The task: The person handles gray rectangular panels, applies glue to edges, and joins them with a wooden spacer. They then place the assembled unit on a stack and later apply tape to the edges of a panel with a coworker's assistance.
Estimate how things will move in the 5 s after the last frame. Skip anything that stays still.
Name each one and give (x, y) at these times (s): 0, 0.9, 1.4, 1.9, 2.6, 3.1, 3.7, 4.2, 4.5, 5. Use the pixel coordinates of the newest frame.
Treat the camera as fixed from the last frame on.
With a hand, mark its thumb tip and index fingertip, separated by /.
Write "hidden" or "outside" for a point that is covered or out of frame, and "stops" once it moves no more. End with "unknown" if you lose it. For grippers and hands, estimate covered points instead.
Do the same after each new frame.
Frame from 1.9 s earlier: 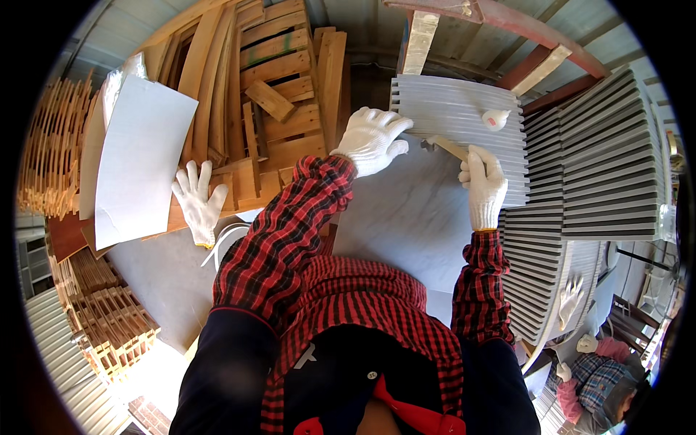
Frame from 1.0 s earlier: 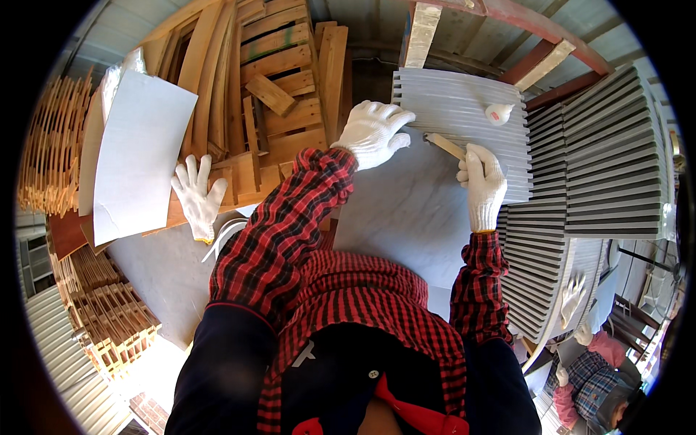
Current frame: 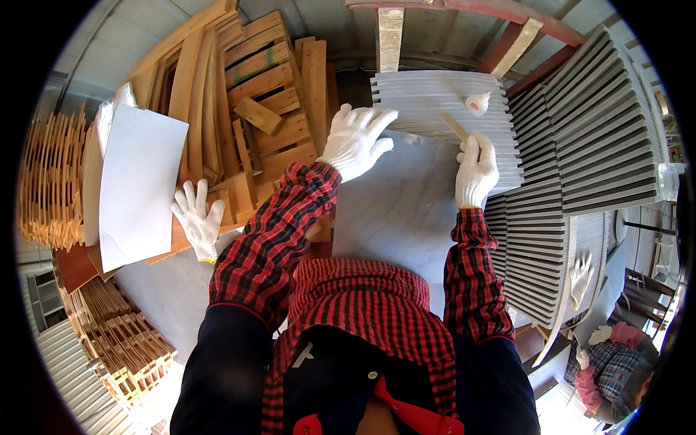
thin flat scraper blade: (456, 127) (456, 127) (455, 125) (455, 126) (443, 153) (433, 151) (426, 147) (429, 146) (418, 143) (416, 140)
left hand: (390, 142)/(392, 115) (411, 168)/(411, 130) (440, 205)/(453, 168) (406, 169)/(406, 132) (372, 121)/(361, 121) (373, 121)/(364, 122) (372, 122)/(362, 126) stops
right hand: (472, 140)/(471, 133) (471, 140)/(471, 134) (471, 141)/(472, 134) (472, 141)/(471, 134) (452, 170)/(453, 167) (433, 170)/(438, 155) (421, 167)/(435, 145) (425, 165)/(434, 144) (417, 162)/(425, 140) (419, 160)/(428, 138)

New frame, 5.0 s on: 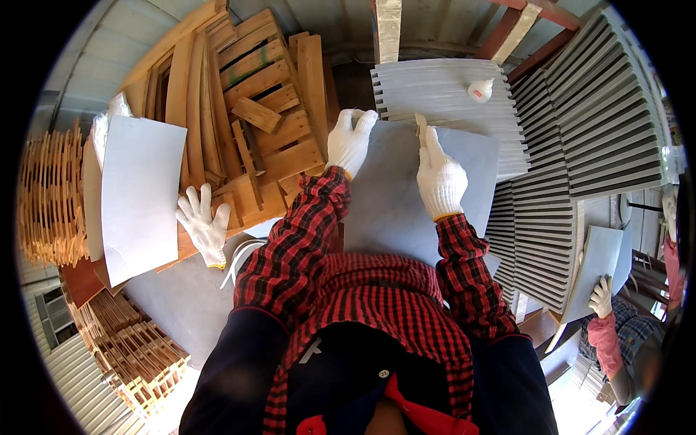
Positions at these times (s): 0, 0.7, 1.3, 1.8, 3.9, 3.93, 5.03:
thin flat scraper blade: (421, 130) (417, 133) (432, 139) (414, 144) (454, 123) (454, 122) (429, 135)
left hand: (373, 113)/(362, 118) (374, 114)/(362, 118) (374, 114)/(362, 119) (374, 113)/(362, 117) (402, 134)/(421, 114) (399, 133)/(417, 113) (384, 157)/(367, 149)
right hand: (425, 151)/(432, 128) (422, 154)/(425, 129) (430, 158)/(438, 137) (423, 164)/(426, 143) (454, 142)/(457, 129) (455, 142)/(457, 129) (444, 138)/(434, 143)

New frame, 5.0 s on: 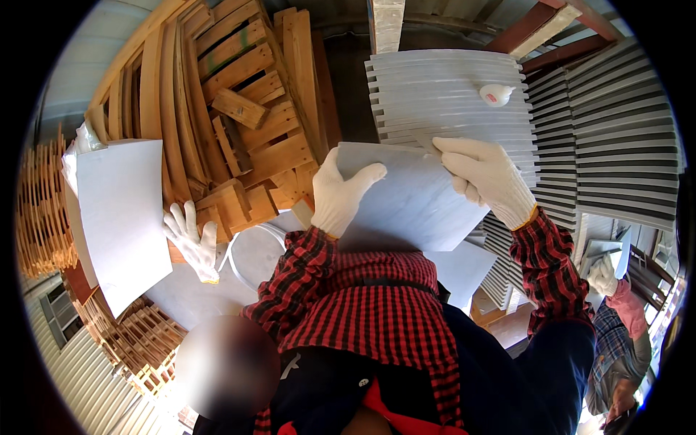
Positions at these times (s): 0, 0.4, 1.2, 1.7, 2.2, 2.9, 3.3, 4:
thin flat scraper blade: (432, 147) (426, 142) (438, 87) outside outside outside stops
left hand: (379, 168)/(360, 154) (380, 168)/(360, 154) (384, 166)/(370, 153) (384, 149)/(371, 137) (384, 142)/(370, 132) (391, 140)/(373, 129) (396, 141)/(377, 133) (388, 138)/(373, 131)
right hand: (450, 156)/(437, 155) (446, 152)/(434, 145) (467, 111)/(453, 89) outside unknown

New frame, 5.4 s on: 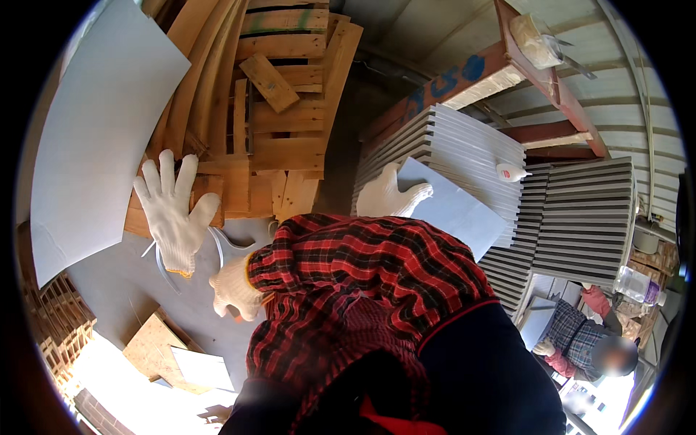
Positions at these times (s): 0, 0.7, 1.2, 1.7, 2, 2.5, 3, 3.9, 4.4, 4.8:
gray square stone panel: (440, 212) (430, 238) (428, 234) (430, 236) (429, 235) (426, 235) (426, 235) (422, 243) (420, 240) (411, 238)
orange sanding block: hidden (472, 169) (451, 173) (449, 171) (455, 178) (484, 198) (479, 196) (466, 145) stops
left hand: (427, 191)/(400, 176) (425, 186)/(403, 171) (425, 191)/(400, 176) (425, 188)/(399, 174) (423, 189)/(399, 177) (421, 189)/(397, 177) (421, 189)/(398, 176) (410, 179)/(391, 158) (412, 179)/(394, 167) (413, 177)/(393, 167)
right hand: (252, 313)/(223, 315) (489, 174)/(498, 150) (466, 199)/(460, 167) (461, 195)/(455, 161) (468, 200)/(460, 169) (491, 218)/(492, 188) (481, 215)/(483, 187) (385, 197)/(405, 153) (492, 236)/(511, 235) (450, 276)/(442, 269)

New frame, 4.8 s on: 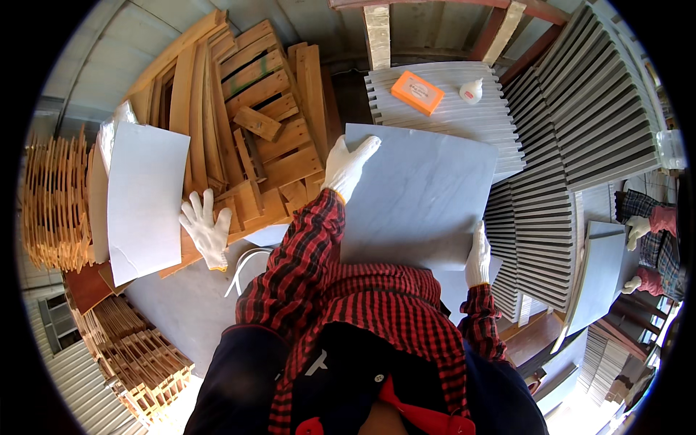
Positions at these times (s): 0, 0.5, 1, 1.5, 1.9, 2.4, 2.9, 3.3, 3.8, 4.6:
gray square stone panel: (414, 197) (423, 253) (412, 360) (429, 422) outside outside (507, 426) (526, 416) (536, 408) (527, 418)
left hand: (376, 141)/(364, 141) (394, 164)/(393, 165) (452, 301)/(442, 286) (479, 390)/(465, 374) (494, 413)/(484, 404) (520, 408)/(509, 403) (538, 402)/(532, 394) (547, 398)/(538, 392) (548, 391)/(541, 386) (542, 420)/(542, 413)
right hand: (478, 225)/(475, 222) (482, 295)/(466, 293) (420, 407)/(408, 394) outside outside outside outside (519, 433)/(512, 427) (535, 424)/(526, 419) (511, 421)/(513, 419)

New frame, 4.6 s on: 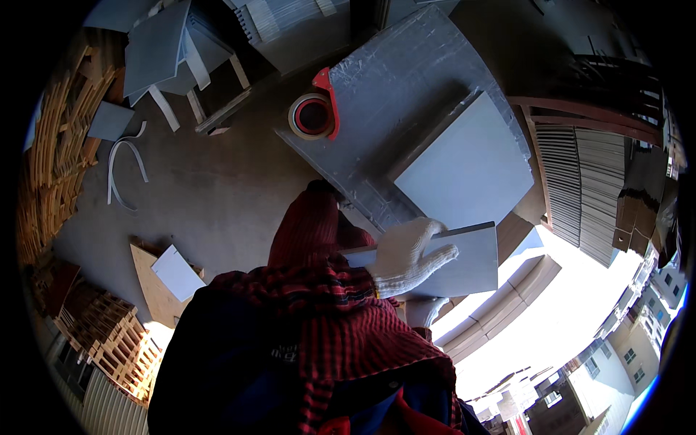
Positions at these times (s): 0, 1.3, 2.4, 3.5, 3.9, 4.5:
gray square stone panel: (435, 263) (290, 230) (159, 75) (154, 49) stops
left hand: (451, 252)/(441, 230) (218, 241)/(217, 204) (123, 77)/(131, 80) (132, 52)/(133, 50) (112, 46)/(111, 45) (148, 66)/(137, 53)
right hand: (424, 282)/(436, 280) (350, 261)/(366, 250) (200, 52)/(210, 70) (190, 49)/(206, 45) (172, 30)/(178, 10) (167, 17)/(175, 2)

